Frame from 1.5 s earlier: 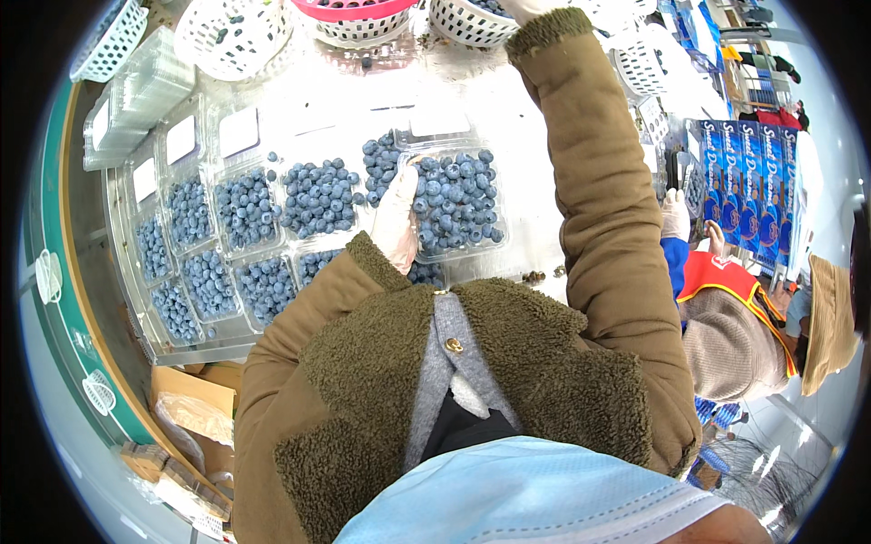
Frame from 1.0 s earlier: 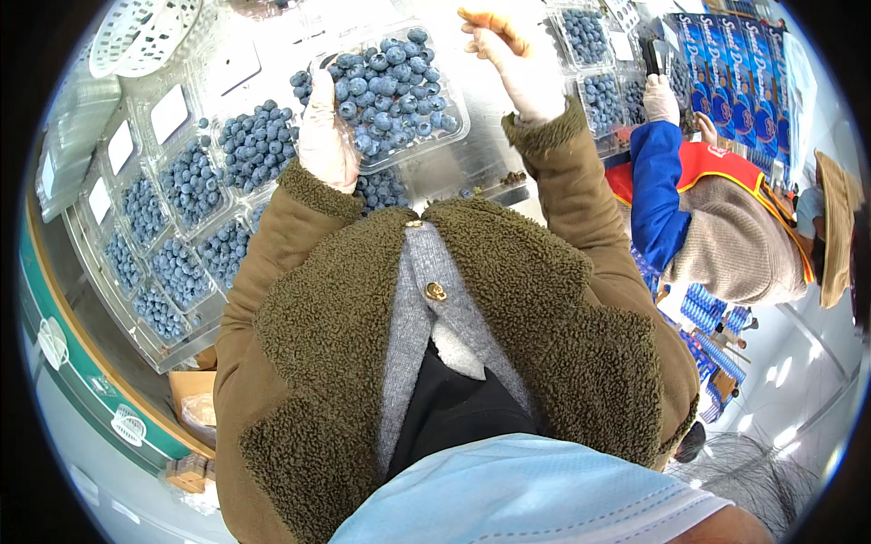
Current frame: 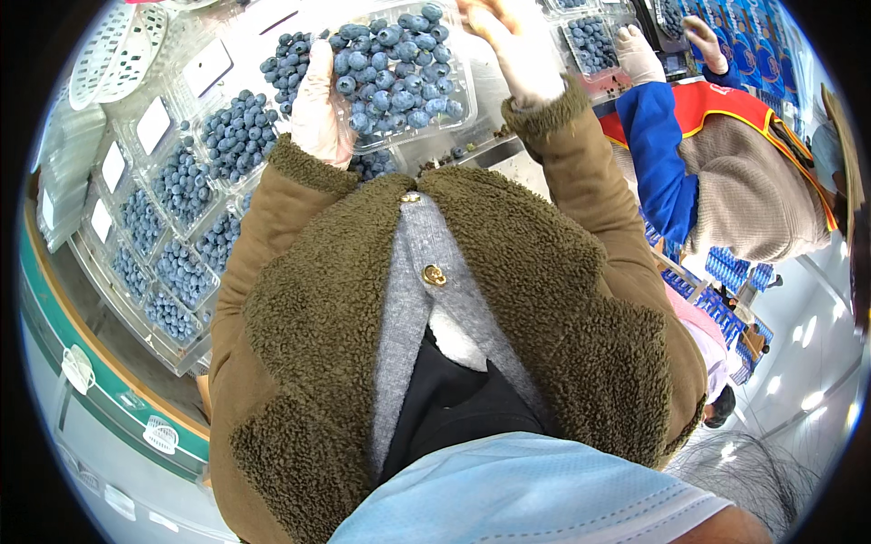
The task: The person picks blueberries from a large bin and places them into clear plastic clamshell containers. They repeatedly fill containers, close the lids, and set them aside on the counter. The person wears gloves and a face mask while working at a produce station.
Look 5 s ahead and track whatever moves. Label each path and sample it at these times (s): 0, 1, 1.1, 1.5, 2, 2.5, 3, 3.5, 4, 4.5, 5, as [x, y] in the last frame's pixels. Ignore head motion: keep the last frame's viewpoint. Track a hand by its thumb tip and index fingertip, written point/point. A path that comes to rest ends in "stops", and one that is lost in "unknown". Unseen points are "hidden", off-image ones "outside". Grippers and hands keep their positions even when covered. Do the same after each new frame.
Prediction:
clear plastic clamshell of blueberries: [396, 72] [403, 92] [407, 92] [413, 94] [401, 83] [406, 84] [404, 86] [380, 76] [370, 78] [365, 60] [360, 62]
left hand: [312, 51]/[342, 48] [335, 38]/[356, 39] [339, 38]/[366, 40] [341, 43]/[373, 38] [325, 43]/[371, 34] [331, 42]/[366, 38] [331, 47]/[360, 42] [299, 43]/[328, 38] [290, 60]/[326, 40] [280, 41]/[329, 21] [277, 47]/[319, 30]
right hand: [466, 10]/outside outside outside outside [431, 66]/[418, 24] [450, 32]/[431, 24] [427, 38]/[426, 34] outside unknown

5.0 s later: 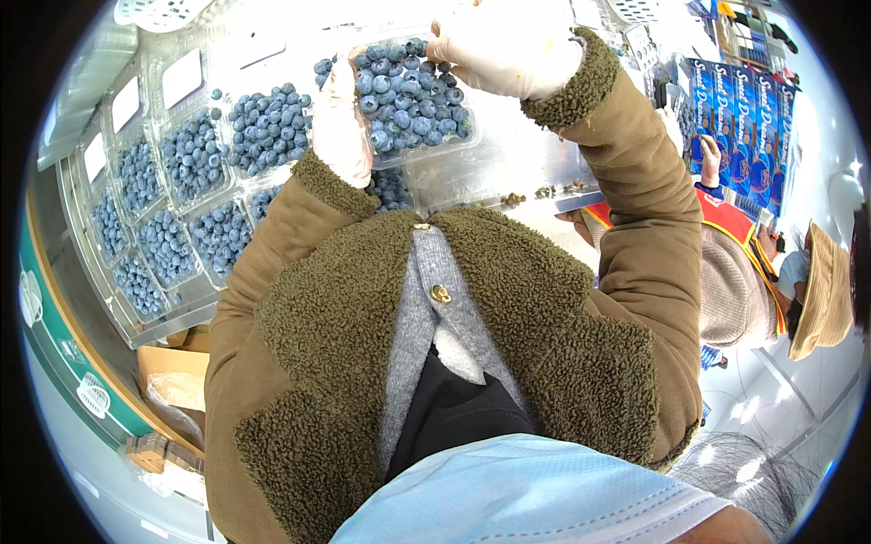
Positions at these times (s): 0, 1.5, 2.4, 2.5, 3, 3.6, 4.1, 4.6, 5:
clear plastic clamshell of blueberries: [411, 97] [397, 87] [400, 89] [395, 87] [405, 98] [409, 86] [396, 75] [391, 66] [397, 60]
left hand: [343, 52]/[381, 47] [318, 49]/[354, 35] [323, 50]/[364, 38] [317, 52]/[351, 40] [326, 56]/[362, 38] [336, 51]/[368, 36] [336, 55]/[358, 33] [335, 52]/[351, 34] [323, 40]/[344, 26]
right hand: [447, 28]/[429, 13] [409, 50]/[394, 32] [404, 66]/[392, 50] [410, 40]/[400, 28] [387, 80]/[378, 71] [419, 109]/[413, 93] [386, 99]/[407, 86] [372, 95]/[373, 76] [402, 6]/outside

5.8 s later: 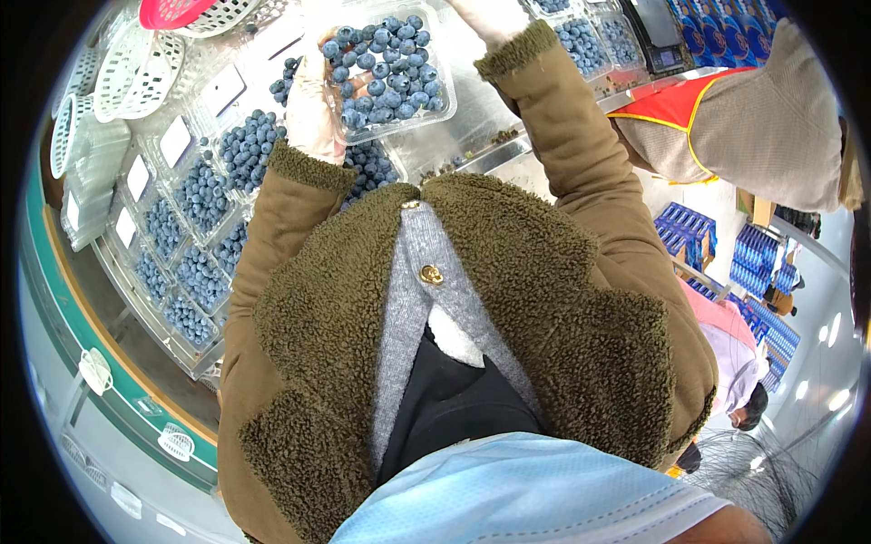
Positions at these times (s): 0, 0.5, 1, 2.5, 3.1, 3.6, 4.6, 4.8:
clear plastic clamshell of blueberries: [385, 71] [389, 71] [380, 56] [393, 67] [392, 69] [392, 69] [433, 22] [412, 86]
left hand: [308, 47]/[339, 34] [327, 42]/[351, 26] [309, 34]/[338, 22] [323, 41]/[347, 28] [321, 46]/[343, 32] [323, 45]/[346, 30] [281, 35]/[334, 7] [318, 41]/[379, 37]
right hand: outside [413, 80]/[400, 67] unknown

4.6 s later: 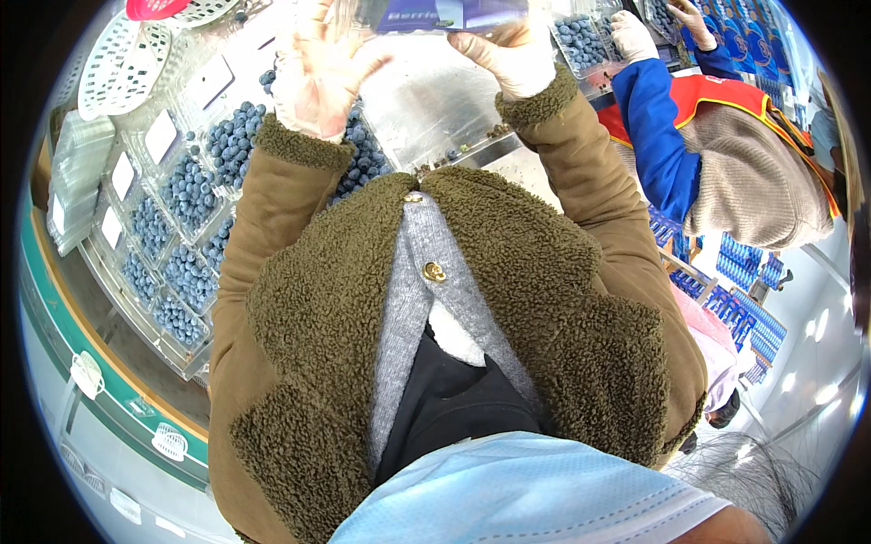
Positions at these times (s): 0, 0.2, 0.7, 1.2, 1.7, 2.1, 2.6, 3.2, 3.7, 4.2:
clear plastic clamshell of blueberries: [435, 14] [410, 80] [411, 103] [412, 119] [413, 122] [404, 108] [368, 86] [339, 75] [366, 67] [411, 101]
left hand: [273, 24]/outside [313, 31]/[378, 28] [336, 47]/[393, 40] [347, 58]/[403, 58] [346, 60]/[398, 59] [331, 49]/[396, 43] [293, 50]/[349, 34] [258, 60]/[321, 26] [279, 44]/[358, 18] [338, 65]/[394, 61]
right hand: [441, 44]/outside [435, 44]/[412, 29] [471, 53]/[450, 29] [474, 74]/[451, 54] [545, 78]/[458, 60] [393, 83]/[362, 71] [358, 53]/[336, 34] outside [441, 167]/[474, 11] [417, 73]/[442, 29]

